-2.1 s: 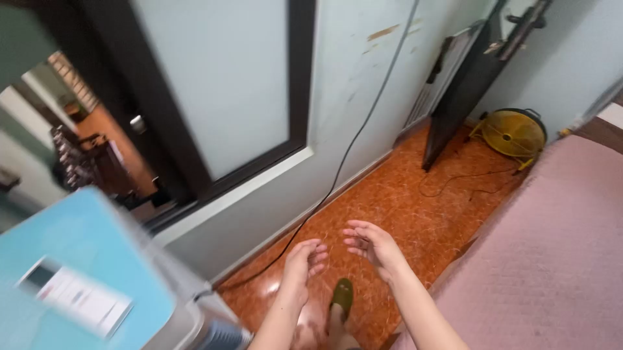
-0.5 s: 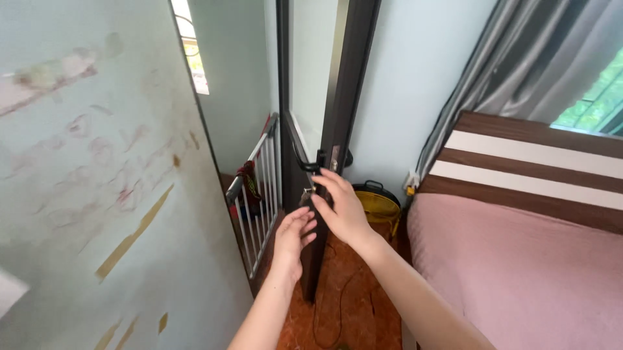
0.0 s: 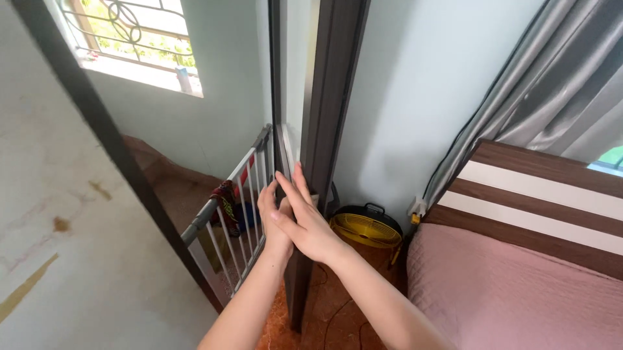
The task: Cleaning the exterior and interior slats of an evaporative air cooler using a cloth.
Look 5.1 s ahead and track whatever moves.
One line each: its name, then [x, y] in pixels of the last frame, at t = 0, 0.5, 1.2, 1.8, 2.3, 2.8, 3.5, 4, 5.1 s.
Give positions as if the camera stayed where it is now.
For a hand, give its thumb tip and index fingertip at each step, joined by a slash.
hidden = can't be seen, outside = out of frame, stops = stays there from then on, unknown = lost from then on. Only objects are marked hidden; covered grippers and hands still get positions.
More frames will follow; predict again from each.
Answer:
multicolored patterned cloth: [227, 204] [227, 204] [227, 204] [144, 235] outside outside hidden hidden hidden
dark door with frosted glass: [308, 146] [308, 153] [281, 177] [281, 177] [281, 177] [281, 177] hidden hidden hidden
left hand: [294, 195]/[275, 181] [322, 192]/[335, 188] [193, 249]/[191, 247] [148, 234]/[151, 236] outside outside unknown
right hand: [273, 214]/[280, 173] [315, 209]/[324, 182] [232, 268]/[238, 232] [203, 307]/[216, 272] outside unknown

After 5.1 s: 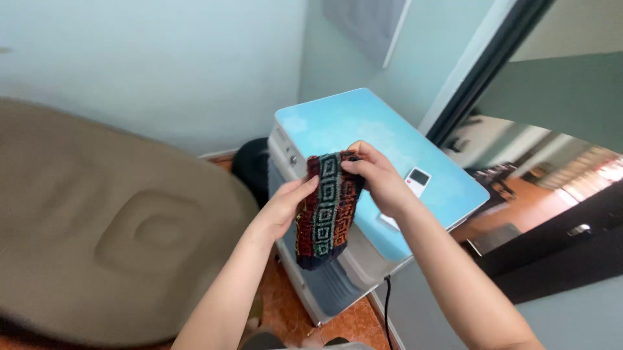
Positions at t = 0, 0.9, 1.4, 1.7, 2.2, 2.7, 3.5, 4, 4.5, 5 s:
multicolored patterned cloth: [327, 206] [364, 127] [354, 136] [340, 124] [324, 113] [320, 114] [354, 102] [319, 93] [302, 99] [338, 96]
left hand: [313, 177]/[323, 172] [337, 146]/[345, 141] [343, 96]/[341, 93] [343, 81]/[343, 91] [330, 67]/[345, 86] [321, 63]/[340, 81] [305, 64]/[331, 80] [286, 74]/[313, 86] [295, 72]/[318, 89] [331, 75]/[331, 75]
right hand: [347, 164]/[348, 161] [375, 162]/[377, 156] [340, 132]/[359, 122] [328, 128]/[347, 112] [300, 130]/[313, 104] [302, 126]/[321, 101] [333, 115]/[348, 101] [311, 100]/[322, 90] [289, 113]/[299, 95] [316, 107]/[329, 88]

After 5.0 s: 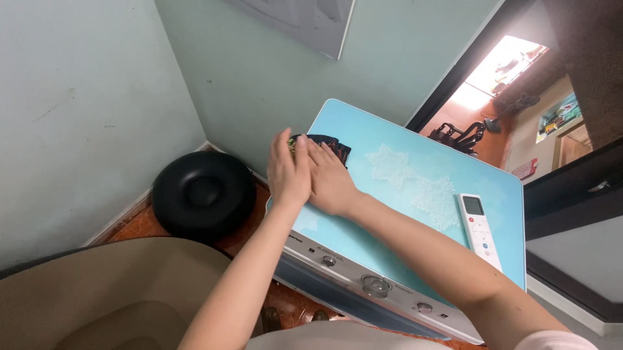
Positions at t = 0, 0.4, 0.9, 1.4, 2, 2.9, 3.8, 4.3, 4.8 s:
multicolored patterned cloth: [319, 154] [331, 105] [428, 131] [335, 134] [327, 144] [319, 130] [324, 113] [289, 174] [367, 193]
left hand: [304, 140]/[290, 128] [304, 143]/[284, 130] [309, 145]/[292, 135] [297, 138]/[275, 124] [298, 138]/[281, 126] [293, 139]/[275, 126] [244, 143]/[255, 133] [222, 162]/[241, 150] [280, 157]/[288, 142]
right hand: [299, 181]/[297, 144] [314, 113]/[323, 88] [410, 130]/[434, 113] [320, 155]/[328, 123] [307, 173]/[308, 136] [303, 153]/[306, 124] [315, 129]/[316, 109] [274, 200]/[273, 163] [342, 212]/[359, 175]

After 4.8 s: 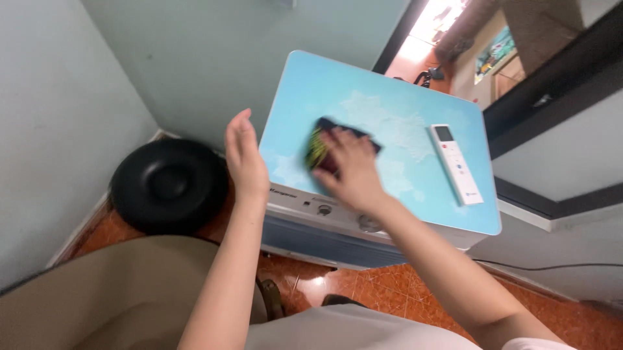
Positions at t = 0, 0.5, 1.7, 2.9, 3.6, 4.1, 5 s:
multicolored patterned cloth: [336, 148] [374, 179] [374, 179] [374, 179] [363, 159] [341, 148] [307, 164]
dark-framed frosted sliding window panel: [569, 141] [569, 141] [605, 93] [558, 11] [483, 62] stops
left hand: [244, 122]/[250, 110] [494, 94]/[486, 83] [541, 77]/[524, 74] [445, 52]/[427, 49] [304, 74]/[298, 69] [244, 105]/[248, 98] [205, 121]/[219, 113]
right hand: [315, 172]/[326, 134] [477, 122]/[488, 96] [497, 77]/[527, 43] [416, 44]/outside [326, 189]/[314, 148] [317, 172]/[308, 139] [299, 202]/[269, 173]

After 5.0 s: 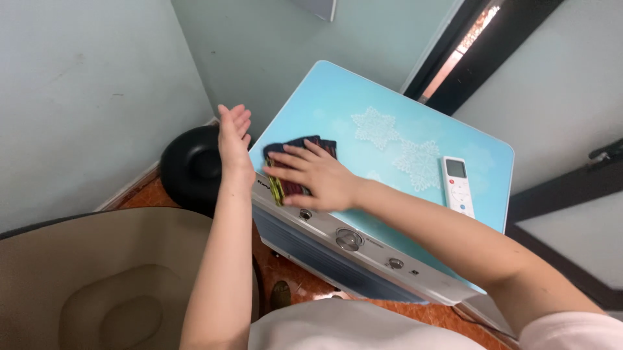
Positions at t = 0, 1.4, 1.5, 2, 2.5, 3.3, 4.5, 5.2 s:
multicolored patterned cloth: [297, 168] [271, 162] [291, 181] [275, 171] [272, 171] [313, 190] [259, 158] [264, 140]
left hand: [220, 109]/[242, 105] [179, 129]/[221, 105] [183, 132]/[222, 110] [180, 133]/[220, 110] [183, 132]/[222, 110] [182, 133]/[220, 112] [177, 153]/[218, 125] [180, 150]/[222, 128]
right hand: [286, 204]/[265, 169] [270, 188]/[248, 159] [299, 207]/[272, 180] [276, 199]/[251, 173] [267, 191]/[248, 169] [321, 216]/[298, 198] [254, 187]/[232, 154] [247, 159]/[239, 125]

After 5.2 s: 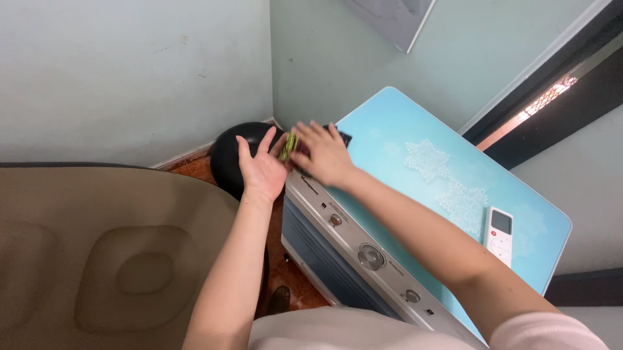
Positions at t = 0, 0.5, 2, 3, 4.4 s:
multicolored patterned cloth: [311, 146] [308, 168] [505, 182] [433, 137] [365, 189]
left hand: [236, 136]/[276, 126] [254, 114]/[273, 111] [329, 118]/[312, 108] [333, 120]/[315, 112] [340, 112]/[327, 97]
right hand: [291, 159]/[292, 127] [297, 192]/[285, 159] [484, 180]/[504, 161] [419, 145]/[429, 119] [346, 219]/[339, 180]

